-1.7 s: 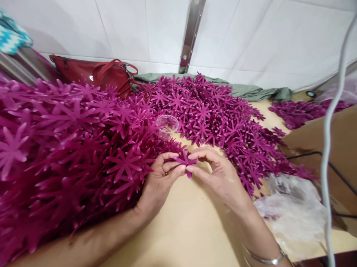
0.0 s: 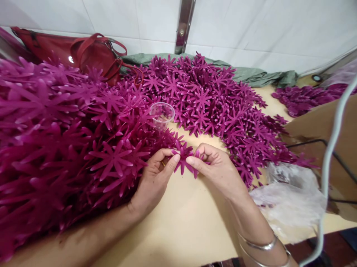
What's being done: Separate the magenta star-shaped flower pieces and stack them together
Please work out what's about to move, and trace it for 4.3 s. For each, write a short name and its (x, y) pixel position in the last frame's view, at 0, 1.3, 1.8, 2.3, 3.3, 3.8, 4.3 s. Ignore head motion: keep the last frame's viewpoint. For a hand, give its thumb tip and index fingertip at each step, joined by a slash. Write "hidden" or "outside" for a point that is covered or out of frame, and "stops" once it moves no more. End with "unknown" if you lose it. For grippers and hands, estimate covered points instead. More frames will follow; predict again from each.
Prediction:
stack of magenta flower pieces: (184, 157) (186, 157) (182, 153) (185, 156) (181, 150) (182, 155) (183, 150)
magenta star-shaped flower piece: (195, 162) hidden (200, 172) stops
left hand: (179, 155)/(176, 157) (181, 157)/(178, 157) (177, 155)/(174, 156) (182, 158)/(179, 152) (175, 155)/(177, 151) (181, 158)/(180, 160) (176, 155)/(180, 150)
right hand: (187, 155)/(197, 164) (184, 158)/(197, 167) (200, 146)/(204, 139) (186, 157)/(191, 163) (199, 147)/(200, 150) (192, 151)/(201, 169) (198, 148)/(197, 146)

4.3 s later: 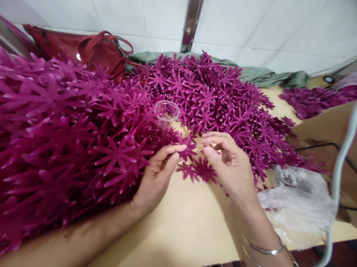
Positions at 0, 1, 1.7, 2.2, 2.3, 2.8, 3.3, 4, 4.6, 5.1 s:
left hand: (180, 154)/(184, 148) (184, 156)/(177, 146) (181, 154)/(175, 145) (185, 156)/(176, 148) (186, 157)/(178, 148) (186, 158)/(178, 148) (182, 154)/(174, 145) (187, 158)/(178, 147) (182, 153)/(175, 144) (186, 156)/(176, 146)
right hand: (203, 147)/(201, 145) (215, 139)/(214, 139) (200, 148)/(199, 141) (190, 155)/(190, 155) (192, 154)/(191, 157) (204, 145)/(203, 151) (196, 150)/(197, 146) (194, 152)/(194, 159) (194, 151)/(196, 147) (192, 153)/(190, 157)

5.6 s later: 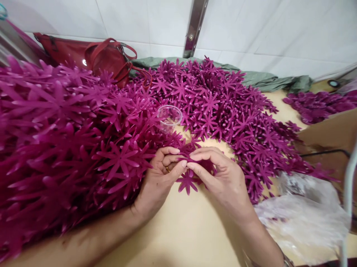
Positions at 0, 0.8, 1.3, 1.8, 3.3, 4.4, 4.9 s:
magenta star-shaped flower piece: hidden (212, 145) (214, 152) (208, 162) hidden hidden hidden
left hand: (189, 161)/(177, 154) (180, 160)/(180, 154) (180, 158)/(181, 152) (188, 164)/(189, 164) (184, 163)/(183, 155) (179, 157)/(175, 150) (180, 158)/(176, 151)
right hand: (190, 163)/(192, 161) (231, 138)/(217, 139) (209, 150)/(209, 154) (195, 160)/(208, 172) (206, 156)/(208, 157) (230, 138)/(216, 139) (207, 159)/(201, 149)

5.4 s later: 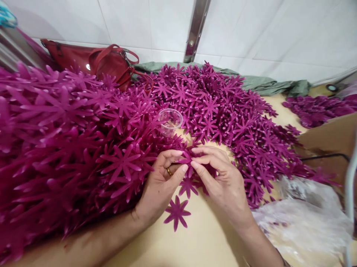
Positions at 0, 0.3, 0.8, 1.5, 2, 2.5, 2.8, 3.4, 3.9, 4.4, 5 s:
left hand: (188, 165)/(181, 156) (186, 164)/(180, 156) (184, 163)/(179, 154) (188, 165)/(186, 166) (186, 163)/(183, 172) (188, 164)/(186, 168) (192, 169)/(189, 167) (186, 163)/(183, 168) (178, 157)/(177, 161) (183, 161)/(182, 162) (188, 165)/(188, 168)
right hand: (194, 161)/(192, 165) (210, 154)/(208, 157) (192, 163)/(195, 160) (193, 163)/(189, 167) (195, 163)/(192, 170) (192, 164)/(192, 167) (196, 162)/(194, 169) (193, 165)/(194, 167) (218, 149)/(216, 148) (192, 163)/(195, 161) (199, 160)/(198, 167)

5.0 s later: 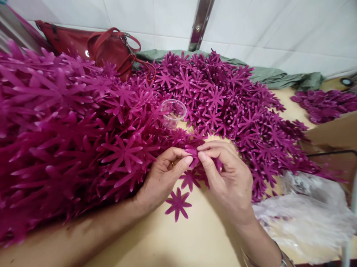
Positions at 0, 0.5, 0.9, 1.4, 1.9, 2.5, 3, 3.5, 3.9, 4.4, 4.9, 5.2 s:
stack of magenta flower pieces: (194, 154) (193, 151) (195, 151) (193, 151) (194, 153) (190, 152) (184, 152) (186, 147) (189, 150) (191, 153) (194, 154) (193, 151)
left hand: (191, 157)/(191, 160) (187, 153)/(184, 158) (196, 161)/(195, 155) (190, 155)/(193, 155) (195, 159)/(195, 159) (196, 161)/(192, 154) (189, 156)/(182, 156) (188, 153)/(186, 153) (190, 154)/(188, 154) (192, 154)/(192, 158) (197, 161)/(193, 160) (191, 153)/(188, 157)
right hand: (203, 153)/(202, 159) (196, 156)/(198, 146) (198, 153)/(199, 148) (202, 151)/(200, 148) (202, 152)/(200, 149) (198, 155)/(193, 151) (196, 158)/(193, 156) (226, 147)/(214, 145) (203, 154)/(200, 149) (200, 153)/(196, 152) (200, 155)/(198, 156) (218, 145)/(217, 145)

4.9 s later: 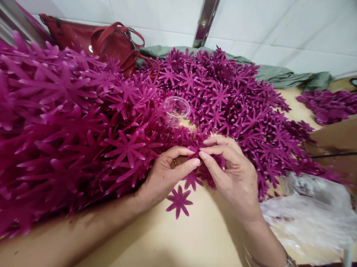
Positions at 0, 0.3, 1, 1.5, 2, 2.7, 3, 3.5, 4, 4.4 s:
stack of magenta flower pieces: (196, 151) (196, 148) (195, 149) (196, 152) (198, 151) (192, 144) (194, 145) (196, 144) (196, 152) (197, 150)
magenta star-shaped flower piece: hidden hidden hidden hidden hidden hidden (184, 162) (171, 206) stops
left hand: (200, 159)/(196, 157) (193, 151)/(190, 154) (194, 154)/(197, 155) (193, 153)/(193, 154) (195, 155)/(194, 157) (188, 149)/(183, 148) (188, 148)/(184, 149) (189, 146)/(186, 147) (194, 154)/(192, 158) (194, 153)/(191, 153)
right hand: (203, 153)/(201, 154) (221, 143)/(221, 144) (201, 151)/(200, 151) (203, 151)/(201, 156) (203, 152)/(200, 154) (219, 140)/(212, 142) (203, 148)/(202, 142) (205, 148)/(207, 139) (199, 151)/(200, 154) (203, 150)/(199, 155)

